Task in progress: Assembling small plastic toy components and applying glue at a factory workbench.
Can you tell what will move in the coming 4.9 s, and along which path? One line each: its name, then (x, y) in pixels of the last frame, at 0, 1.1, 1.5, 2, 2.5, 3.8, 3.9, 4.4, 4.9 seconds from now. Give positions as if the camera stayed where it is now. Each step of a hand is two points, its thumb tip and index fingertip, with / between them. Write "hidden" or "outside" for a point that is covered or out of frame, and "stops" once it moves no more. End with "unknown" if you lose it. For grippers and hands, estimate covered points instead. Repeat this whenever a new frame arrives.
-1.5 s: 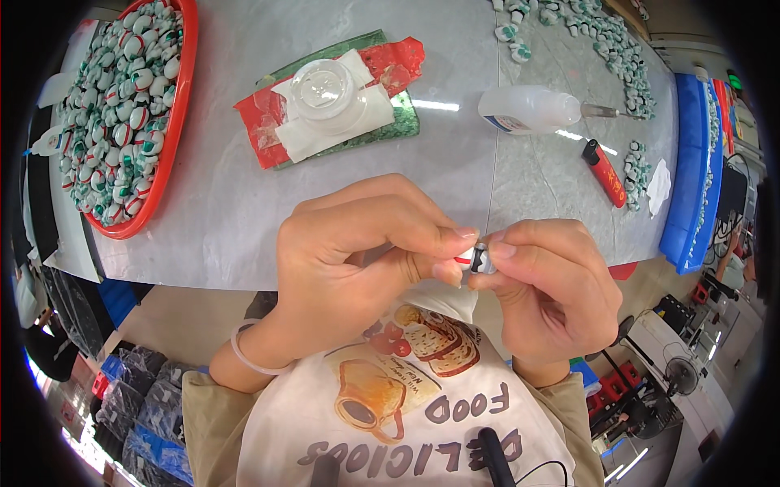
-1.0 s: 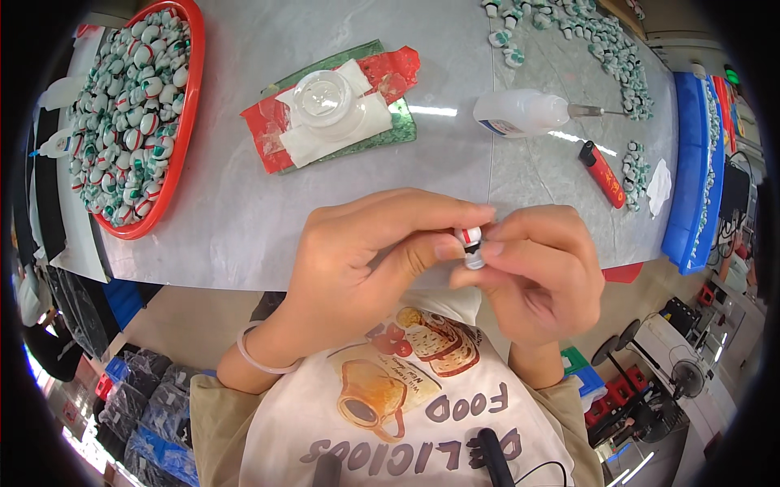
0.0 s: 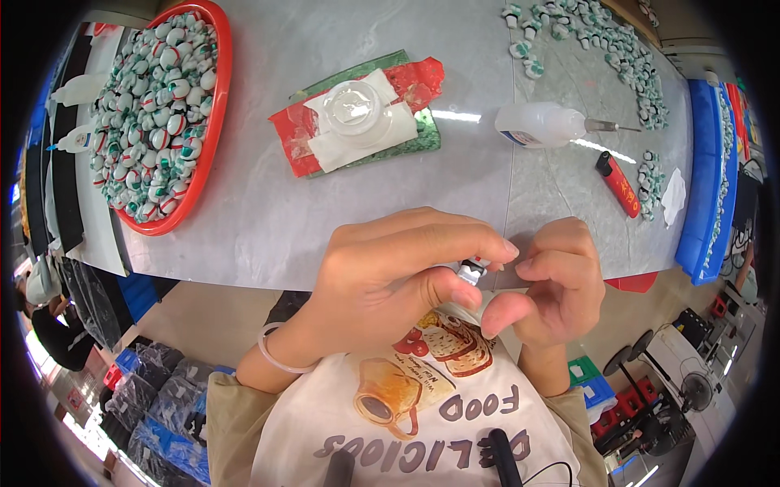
clear needle-tip glue bottle: (544, 124) (544, 124) (544, 124) (544, 124) (544, 124) (636, 281) (634, 279) (601, 321) (591, 334)
left hand: (479, 291)/(496, 251) (149, 100)/(134, 64) (146, 108)/(146, 63) outside outside (459, 275)/(468, 230) (458, 276)/(467, 230) (463, 277)/(469, 232) (465, 279)/(466, 225)
right hand: (470, 335)/(527, 268) (330, 480)/outside unknown

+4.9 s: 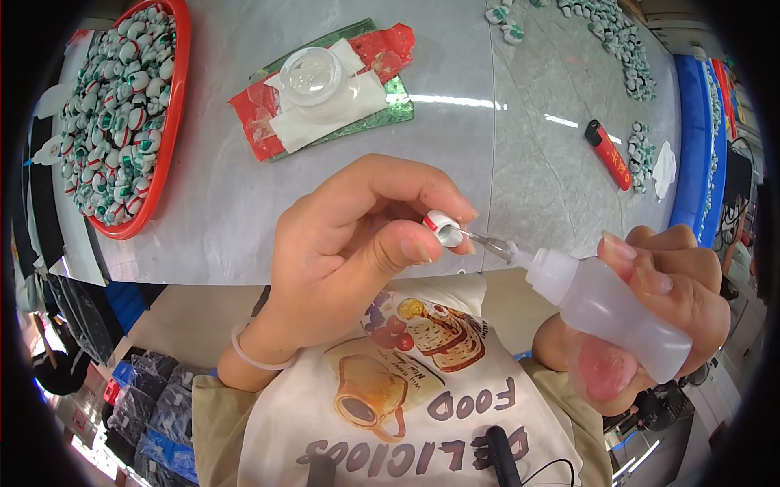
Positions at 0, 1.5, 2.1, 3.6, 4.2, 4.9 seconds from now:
clear needle-tip glue bottle: (607, 309) (545, 361) (536, 351) (507, 103) (515, 103) (515, 103)
left hand: (446, 250)/(445, 193) (468, 259)/(452, 205) (462, 256)/(444, 206) (436, 237)/(449, 200) (450, 234)/(447, 186) (448, 262)/(451, 203)
right hand: (558, 400)/(623, 271) (467, 418)/(584, 358) (473, 419)/(589, 351) (548, 136)/(550, 75) (581, 146)/(591, 128) (483, 286)/(524, 237)

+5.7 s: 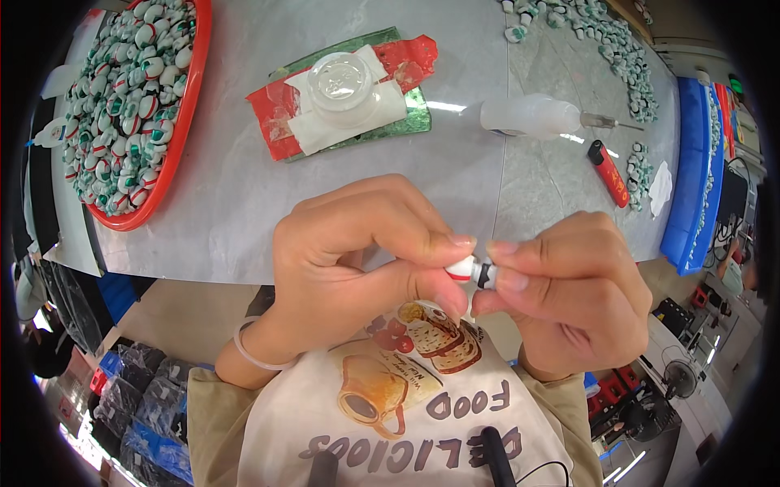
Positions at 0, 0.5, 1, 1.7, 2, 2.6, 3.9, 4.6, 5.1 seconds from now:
black and white toy body: (486, 276) (481, 284) (481, 286) (490, 275) (500, 267) (476, 270) (526, 290) (500, 281) (493, 283)
left hand: (454, 284)/(457, 251) (453, 283)/(457, 267) (456, 277)/(455, 275) (466, 281)/(458, 263) (483, 300)/(478, 244) (465, 276)/(441, 244) (479, 314)/(472, 242) (475, 315)/(470, 249) (463, 292)/(460, 260)
right hand: (465, 299)/(518, 285) (456, 309)/(509, 291) (459, 300)/(507, 298) (476, 284)/(522, 284) (475, 288)/(519, 257) (460, 277)/(493, 249) (486, 330)/(523, 255) (488, 287)/(525, 245) (488, 292)/(521, 253)

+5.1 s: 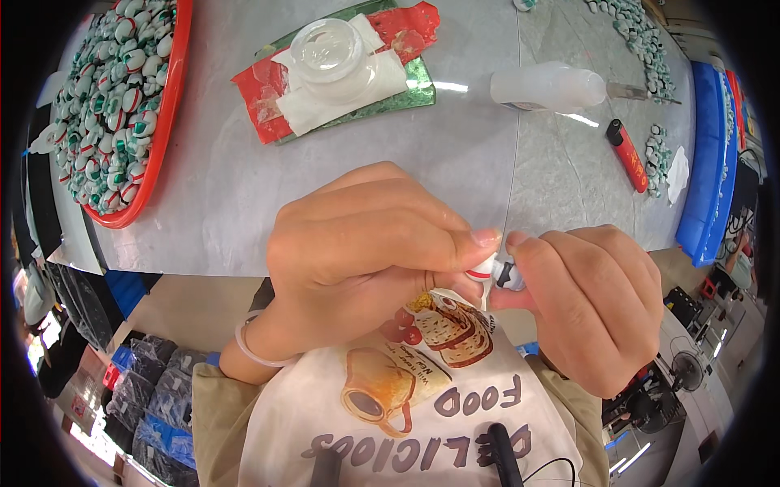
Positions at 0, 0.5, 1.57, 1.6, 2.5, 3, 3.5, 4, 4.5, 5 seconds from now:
white toy head with red stripe: (481, 267) (479, 271) (474, 270) (473, 267) (481, 259) (482, 264) (475, 276) (483, 269) (502, 230) (502, 235)
black and white toy body: (508, 275) (502, 276) (493, 272) (492, 269) (502, 267) (500, 271) (494, 285) (502, 276) (513, 253) (499, 258)
left hand: (475, 285)/(472, 249) (463, 270)/(472, 251) (460, 268)/(464, 253) (459, 268)/(464, 252) (480, 289)/(475, 237) (468, 272)/(470, 243) (475, 297)/(468, 259) (484, 294)/(475, 252) (500, 257)/(489, 210) (505, 328)/(506, 215)
right hand: (502, 285)/(541, 242) (491, 289)/(534, 240) (480, 294)/(518, 246) (481, 293)/(520, 244) (479, 286)/(521, 244) (470, 295)/(515, 251) (474, 303)/(511, 263) (476, 288)/(518, 256) (485, 273)/(529, 244) (480, 270)/(524, 242)

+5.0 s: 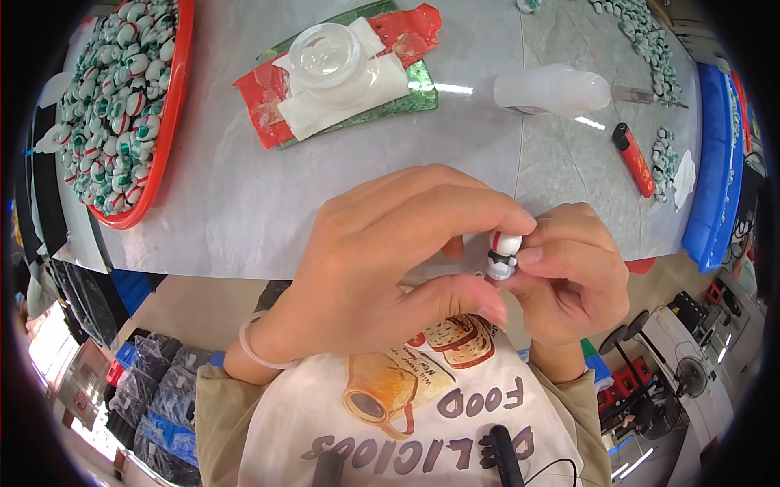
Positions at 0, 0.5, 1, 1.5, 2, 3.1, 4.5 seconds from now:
white toy head with red stripe: (505, 242) (502, 248) (496, 256) (491, 253) (485, 249) (453, 207) (479, 240)
black and white toy body: (501, 265) (505, 275) (493, 275) (492, 284) (463, 253) (438, 234) (469, 265)
left hand: (505, 336)/(509, 221) (506, 338)/(506, 223) (505, 319)/(508, 235) (503, 324)/(510, 248) (477, 311)/(497, 208) (447, 351)/(453, 175) (490, 342)/(480, 202)
right hand: (482, 276)/(527, 249) (486, 285)/(519, 253) (489, 282)/(522, 252) (494, 274)/(526, 250) (497, 263)/(529, 242) (492, 253)/(518, 236) (492, 250)/(517, 233)

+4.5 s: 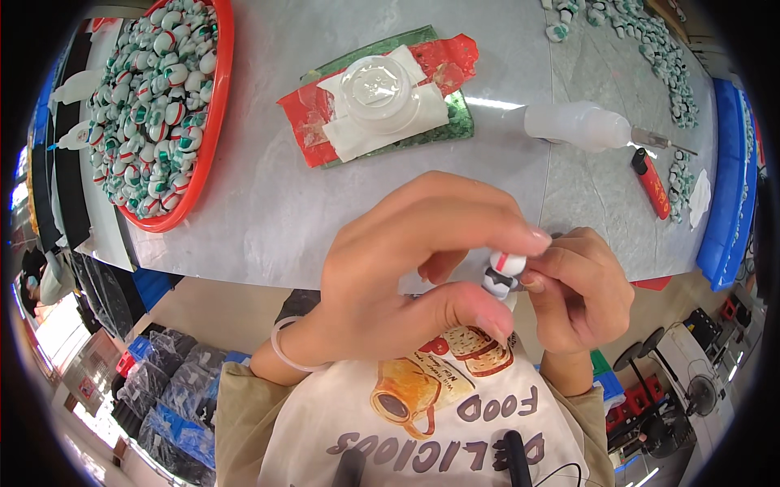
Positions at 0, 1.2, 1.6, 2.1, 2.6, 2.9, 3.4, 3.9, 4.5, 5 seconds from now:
white toy head with red stripe: (507, 262) hidden hidden (526, 278) hidden hidden hidden hidden (532, 279) (532, 280)
black and white toy body: (497, 284) (508, 291) (505, 291) (517, 293) hidden hidden hidden hidden (547, 289) (546, 289)
left hand: (512, 351)/(509, 228) (520, 339)/(526, 258) (519, 335)/(523, 259) (521, 339)/(533, 257) (516, 316)/(542, 248) (513, 282)/(539, 234) (536, 302)/(526, 255) (536, 315)/(541, 250) (525, 290)/(534, 255) (511, 282)/(536, 259)
right hand: (516, 268)/(540, 254) (518, 264)/(538, 253) (516, 266)/(537, 252) (524, 290)/(542, 261) (524, 289)/(539, 255) (533, 278)/(543, 253) (534, 291)/(542, 260) (526, 300)/(540, 265) (548, 290)/(544, 269) (530, 314)/(544, 270)

